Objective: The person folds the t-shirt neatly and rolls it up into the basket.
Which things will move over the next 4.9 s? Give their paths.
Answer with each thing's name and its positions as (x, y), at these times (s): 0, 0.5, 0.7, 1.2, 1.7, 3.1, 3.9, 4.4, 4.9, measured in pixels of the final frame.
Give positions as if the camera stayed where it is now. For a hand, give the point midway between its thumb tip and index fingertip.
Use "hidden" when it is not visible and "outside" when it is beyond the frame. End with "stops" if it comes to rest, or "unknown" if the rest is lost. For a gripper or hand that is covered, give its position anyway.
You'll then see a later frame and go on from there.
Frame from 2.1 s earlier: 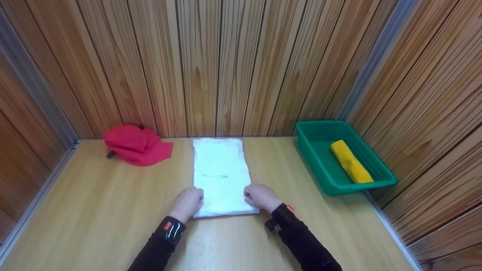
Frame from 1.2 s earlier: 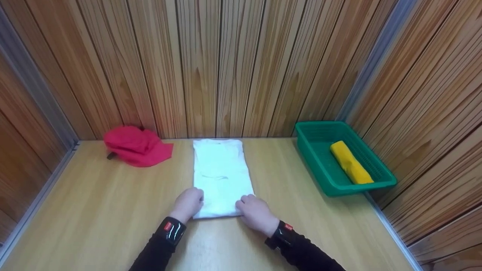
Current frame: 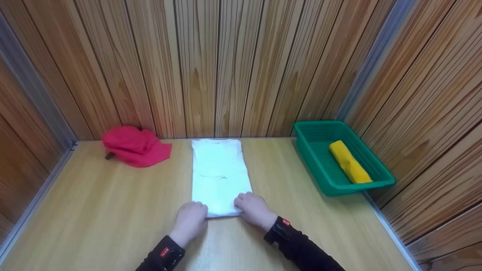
white t-shirt: (220, 178) (219, 177) (220, 178) (221, 186) (222, 190) (220, 182) stops
left hand: (205, 217) (201, 214) (202, 215) (203, 225) (203, 228) (205, 203) (204, 203) (203, 202) (201, 212)
right hand: (243, 210) (243, 209) (244, 209) (247, 220) (248, 223) (245, 199) (242, 207) stops

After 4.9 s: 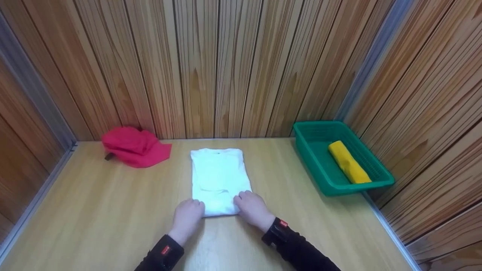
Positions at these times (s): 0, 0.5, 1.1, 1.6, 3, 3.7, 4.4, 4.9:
white t-shirt: (219, 182) (220, 180) (218, 176) (218, 174) (217, 174) (218, 174) (220, 193) (222, 192)
left hand: (201, 212) (200, 209) (204, 196) (201, 191) (205, 196) (205, 194) (207, 217) (209, 211)
right hand: (242, 205) (242, 203) (241, 192) (239, 186) (239, 182) (239, 191) (242, 213) (241, 206)

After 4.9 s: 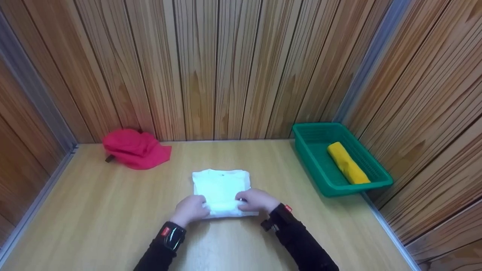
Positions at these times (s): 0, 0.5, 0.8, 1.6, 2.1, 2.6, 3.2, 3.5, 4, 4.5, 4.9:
left hand: (210, 212) (209, 201) (209, 202) (210, 202) (205, 210) (209, 213) (204, 205) (204, 205) (204, 205) (207, 206) (203, 209)
right hand: (241, 207) (243, 200) (241, 198) (241, 202) (242, 203) (243, 210) (242, 199) (241, 197) (238, 204) stops

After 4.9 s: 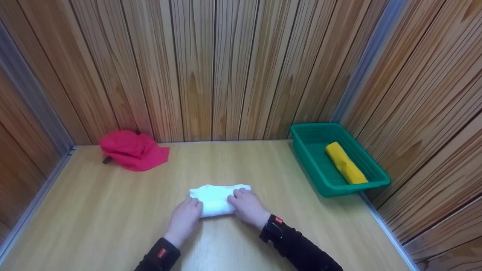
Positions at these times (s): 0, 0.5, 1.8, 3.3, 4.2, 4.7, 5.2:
white t-shirt: (219, 200) (219, 205) (221, 208) (222, 209) (321, 156) (331, 143) (323, 152)
left hand: (201, 210) (203, 213) (202, 205) (201, 206) (179, 215) (170, 216) (169, 216)
right hand: (236, 206) (238, 205) (236, 197) (233, 210) (327, 160) (338, 150) (329, 159)

